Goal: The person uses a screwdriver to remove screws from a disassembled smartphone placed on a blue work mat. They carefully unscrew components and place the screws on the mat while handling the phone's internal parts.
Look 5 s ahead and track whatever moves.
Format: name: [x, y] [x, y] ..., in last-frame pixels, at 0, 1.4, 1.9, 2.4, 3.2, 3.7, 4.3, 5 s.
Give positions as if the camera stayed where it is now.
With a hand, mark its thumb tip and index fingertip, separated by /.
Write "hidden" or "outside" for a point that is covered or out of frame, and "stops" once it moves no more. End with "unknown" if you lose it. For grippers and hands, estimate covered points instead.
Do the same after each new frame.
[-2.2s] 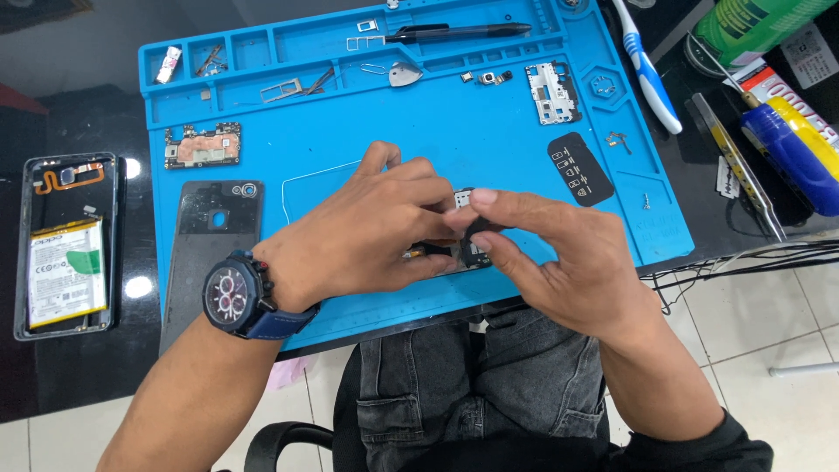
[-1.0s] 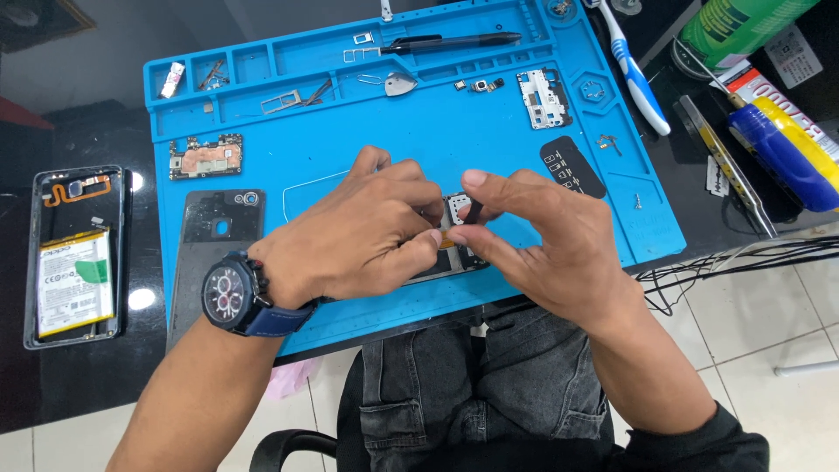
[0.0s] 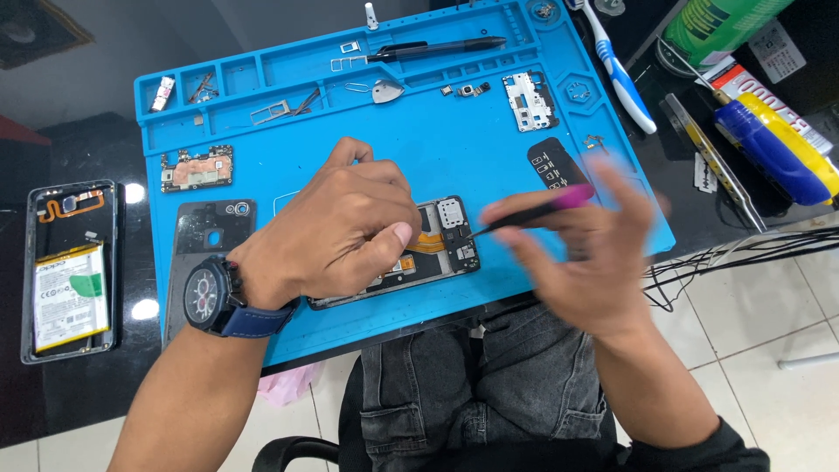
black precision screwdriver with magenta cap: [535, 212] [749, 186] [744, 192] [741, 188] [751, 187] stops
left hand: [408, 226]/[380, 255] [423, 232]/[414, 254] [438, 233]/[430, 234] [445, 229]/[443, 225] [619, 206]/[632, 176] [631, 194]/[645, 172] [645, 173]/[636, 174] [629, 178]/[620, 178]
right hand: [497, 236]/[580, 168] [731, 163]/[778, 180] [733, 171]/[776, 185] [732, 165]/[775, 180] [748, 166]/[777, 179] [741, 172]/[775, 183] stops

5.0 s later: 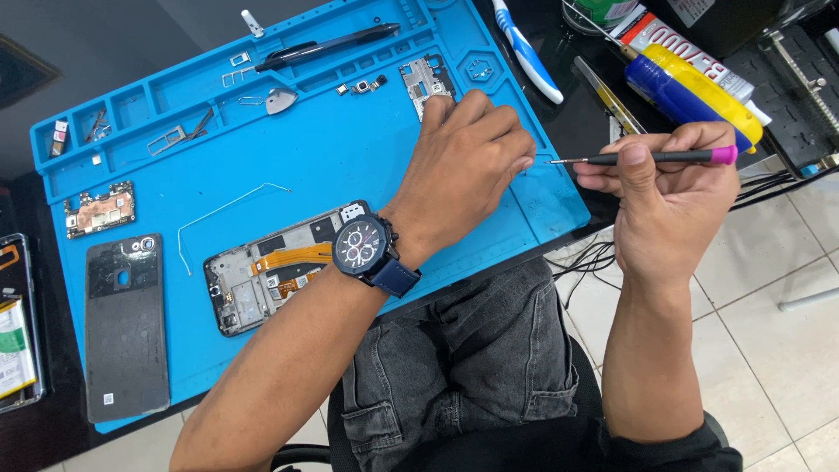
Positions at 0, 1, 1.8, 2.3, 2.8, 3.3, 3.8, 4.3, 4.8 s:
black precision screwdriver with magenta cap: [645, 157] [657, 161] [434, 304] [434, 308] [435, 256] [334, 157] [345, 149] [337, 182] [328, 233]
tiny silver screw: hidden hidden [367, 320] [368, 319] [373, 265] [347, 208] [359, 197] hidden hidden
left hand: [530, 158]/[520, 159] [358, 302]/[370, 290] [332, 331]/[336, 324] [337, 327]/[337, 324] [331, 356]/[306, 302] [316, 216]/[314, 177] [328, 224]/[341, 202] stops
right hand: [632, 138]/[675, 148] [645, 147]/[744, 135] [422, 314]/[491, 273] [419, 319]/[490, 277] [424, 254]/[481, 229] [340, 191]/[319, 97] [347, 170]/[325, 111] [346, 220]/[319, 144] [337, 267]/[298, 209]

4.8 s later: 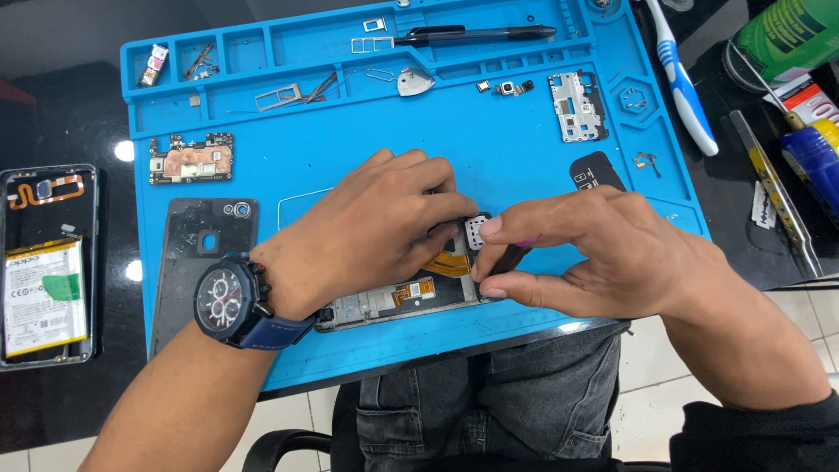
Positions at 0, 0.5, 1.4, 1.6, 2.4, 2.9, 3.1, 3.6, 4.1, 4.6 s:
black precision screwdriver with magenta cap: [507, 261] [503, 262] [502, 266] [502, 268] [489, 296] [504, 300] stops
right hand: [496, 297]/[489, 230] [493, 298]/[489, 233] [497, 301]/[488, 239] [492, 303]/[489, 242] [472, 330]/[499, 265] [485, 321]/[520, 288] [481, 319]/[519, 294] [481, 322]/[518, 294] [478, 323]/[529, 302] [488, 329]/[508, 284]

